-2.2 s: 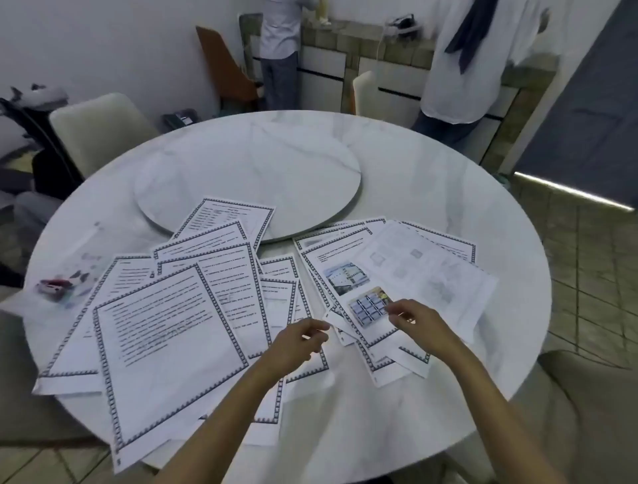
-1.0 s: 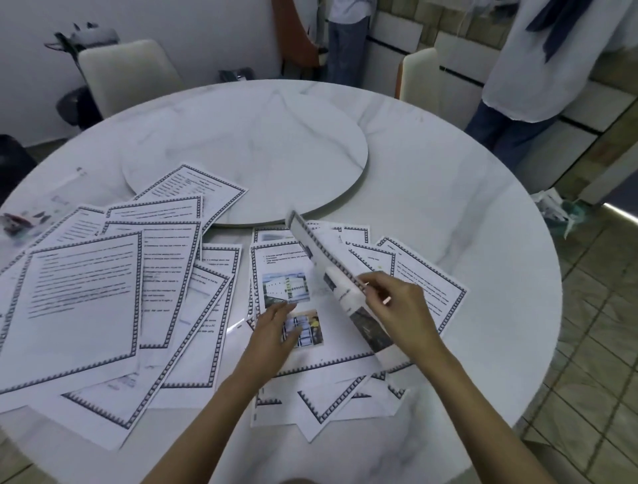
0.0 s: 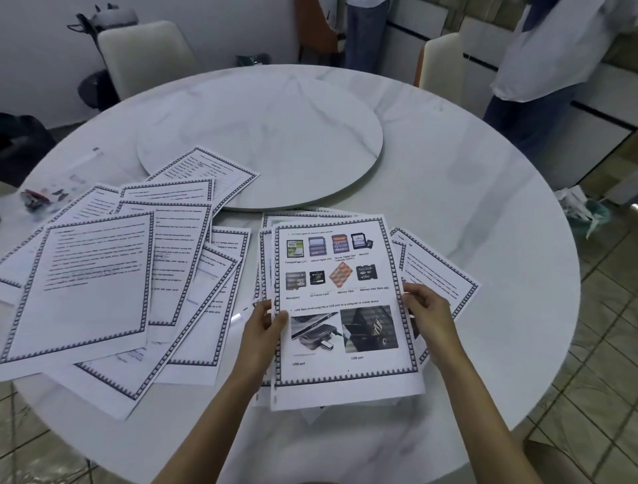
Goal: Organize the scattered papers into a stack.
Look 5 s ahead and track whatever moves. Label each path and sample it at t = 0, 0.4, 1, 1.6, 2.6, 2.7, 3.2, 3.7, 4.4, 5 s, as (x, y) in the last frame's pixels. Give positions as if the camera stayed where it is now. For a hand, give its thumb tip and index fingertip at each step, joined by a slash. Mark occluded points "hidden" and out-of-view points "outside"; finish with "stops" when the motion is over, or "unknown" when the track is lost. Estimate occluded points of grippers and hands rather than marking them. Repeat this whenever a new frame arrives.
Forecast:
sheet with memory card pictures: (339, 304) (282, 324) (160, 303) (166, 306) (90, 276) (100, 280) (141, 289) (163, 284) (180, 284) (149, 283)
sheet with two server photos: (321, 288) (321, 288) (316, 289) (319, 288) (287, 281) (298, 290) stops
text sheet titled Optical Discs: (379, 297) (379, 297) (379, 297) (379, 297) (379, 297) (379, 297) (385, 316) (412, 297) (448, 273) (447, 247)
left hand: (284, 309)/(278, 298) (236, 324)/(244, 318) (117, 314)/(130, 304) (127, 311)/(138, 302) (56, 297)/(68, 288) (67, 300)/(77, 292) (99, 300)/(113, 292) (125, 296)/(134, 289) (140, 296)/(150, 288) (111, 300)/(121, 291)
right hand: (405, 294)/(397, 286) (386, 304)/(380, 298) (346, 318)/(383, 312) (373, 304)/(377, 294) (336, 307)/(338, 298) (353, 311)/(360, 304) (403, 332)/(445, 337) (475, 276)/(475, 274) (542, 264)/(543, 264) (544, 247)/(543, 249)

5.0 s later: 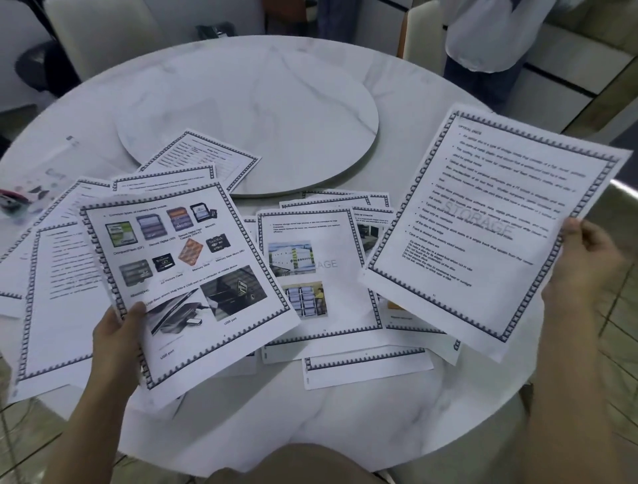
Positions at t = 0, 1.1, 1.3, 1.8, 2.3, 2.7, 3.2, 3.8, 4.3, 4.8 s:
sheet with memory card pictures: (187, 280) (207, 282) (211, 282) (204, 281) (200, 278) (191, 275) (229, 285) (246, 289) (255, 295) (251, 289)
text sheet titled Optical Discs: (483, 220) (322, 280) (322, 280) (322, 280) (322, 280) (322, 280) (322, 280) hidden hidden hidden
sheet with cassette and colored card pictures: (373, 237) (399, 268) (400, 269) (441, 250) (444, 223) (345, 255) (335, 276) stops
sheet with cloud storage text and monitor picture: (454, 254) (454, 254) (454, 254) (454, 254) (454, 254) (454, 254) (437, 271) (441, 273) (496, 259) (515, 236)
left hand: (142, 302)/(146, 291) (161, 301)/(168, 292) (165, 299)/(171, 291) (160, 301)/(166, 292) (154, 299)/(162, 291) (147, 297)/(153, 288) (182, 301)/(186, 292) (201, 302)/(203, 294) (207, 304)/(211, 296) (204, 300)/(209, 292)
right hand: (568, 213)/(568, 216) (424, 274)/(448, 269) (427, 274)/(443, 266) (498, 245)/(501, 247) (499, 229)/(496, 231) (393, 247)/(392, 249) (444, 277)/(463, 276) (468, 291)/(474, 292) (549, 265)/(540, 274) (570, 251)/(564, 255)

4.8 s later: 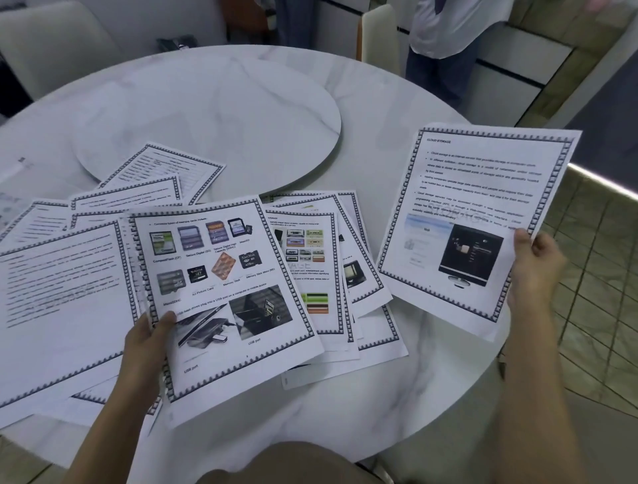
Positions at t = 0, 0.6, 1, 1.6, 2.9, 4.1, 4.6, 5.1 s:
sheet with memory card pictures: (221, 295) (213, 295) (211, 292) (269, 300) (170, 309) (183, 300) (185, 307) (171, 316)
sheet with cassette and colored card pictures: (307, 275) (307, 275) (307, 275) hidden (310, 263) (407, 256) stops
sheet with cloud storage text and monitor picture: (469, 220) (479, 199) (412, 220) (346, 272) hidden hidden hidden hidden
left hand: (171, 311)/(177, 303) (162, 311)/(169, 302) (161, 307)/(168, 297) (213, 304)/(222, 299) (107, 327)/(113, 313) (124, 314)/(130, 301) (125, 317)/(131, 305) (107, 331)/(114, 318)
right hand: (518, 228)/(512, 232) (542, 209)/(533, 214) (462, 222)/(455, 234) (368, 269)/(359, 265) (361, 271)/(363, 277) (469, 267)/(477, 260) (342, 271)/(367, 263) (344, 268)/(352, 265)

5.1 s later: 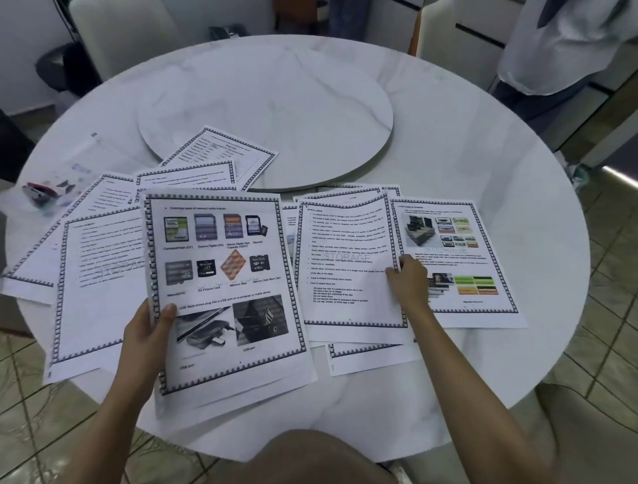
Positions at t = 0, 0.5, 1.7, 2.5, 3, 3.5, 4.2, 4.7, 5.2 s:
sheet with memory card pictures: (227, 293) (234, 288) (233, 299) (227, 316) (218, 315) (210, 310) (206, 296) (212, 286) (250, 267)
sheet with two server photos: hidden hidden (332, 263) (337, 262) (343, 261) (345, 261) (351, 261) (358, 262) (350, 264)
text sheet titled Optical Discs: (347, 263) (369, 221) (463, 256) stops
left hand: (173, 300)/(177, 289) (180, 295)/(184, 285) (184, 311)/(185, 302) (175, 324)/(175, 309) (162, 323)/(167, 306) (152, 322)/(159, 304) (148, 315)/(152, 295) (156, 301)/(160, 285) (196, 283)/(206, 273)
right hand: (390, 266)/(397, 263) (417, 230)/(414, 232) (421, 240)/(423, 235) (376, 270)/(401, 257) (383, 269)/(392, 264) (374, 270)/(403, 259) (381, 270)/(409, 260) (396, 260)/(405, 252) (381, 276)/(377, 263)

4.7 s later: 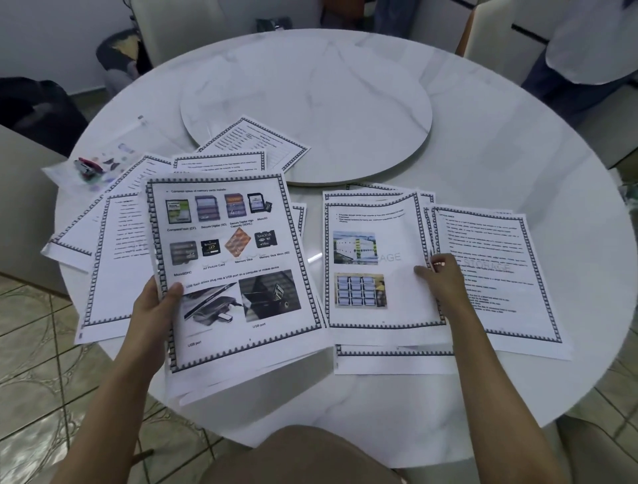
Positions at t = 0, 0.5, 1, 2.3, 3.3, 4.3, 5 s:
sheet with memory card pictures: (232, 271) (270, 257) (302, 278) (396, 256) (268, 310) (257, 291) (251, 289)
sheet with two server photos: (379, 264) (370, 265) hidden (307, 311) hidden hidden hidden
sheet with smart card and microfilm pictures: (406, 244) (406, 244) (406, 244) (406, 244) (406, 244) (381, 253) (379, 252)
left hand: (179, 280)/(185, 265) (218, 267)/(228, 258) (251, 278)/(259, 269) (259, 294)/(249, 284) (210, 300)/(213, 293) (198, 289)/(203, 276) (191, 290)/(196, 277)
right hand: (418, 266)/(429, 259) (401, 281)/(398, 268) (359, 276)/(366, 263) (436, 272)/(434, 277) (432, 280)/(436, 270) (425, 281)/(440, 274) (402, 287)/(436, 275)

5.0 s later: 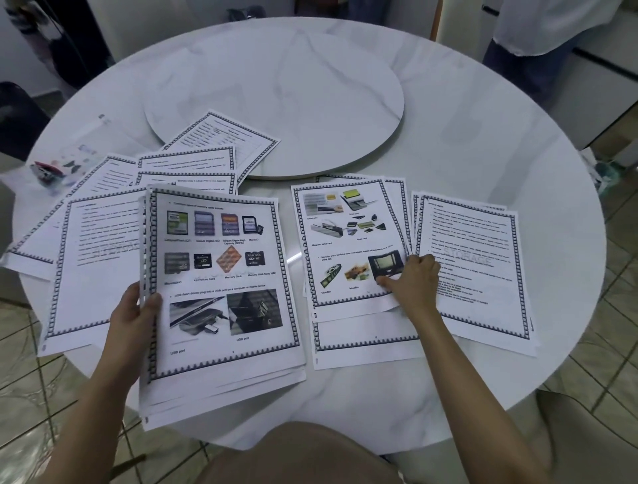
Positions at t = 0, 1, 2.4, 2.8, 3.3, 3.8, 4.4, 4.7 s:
sheet with memory card pictures: (221, 287) (239, 276) (465, 253) stops
sheet with smart card and microfilm pictures: (351, 242) (344, 246) (344, 246) (344, 246) (333, 239) (356, 212) (236, 301) (232, 308)
sheet with blue table: (366, 338) (366, 338) (366, 338) (366, 338) (366, 338) (366, 338) (366, 338) (360, 278)
left hand: (156, 292)/(162, 279) (178, 281)/(179, 269) (168, 288)/(171, 284) (172, 288)/(175, 283) (178, 291)/(184, 286) (177, 294)/(183, 287) (181, 289)/(186, 284) (173, 288)/(180, 281)
right hand: (377, 277)/(411, 262) (399, 268)/(415, 255) (516, 271)/(526, 272) (396, 238)/(404, 234) (387, 230)/(387, 229) (421, 230)/(421, 225) (299, 282)/(299, 274) (326, 284)/(330, 267)

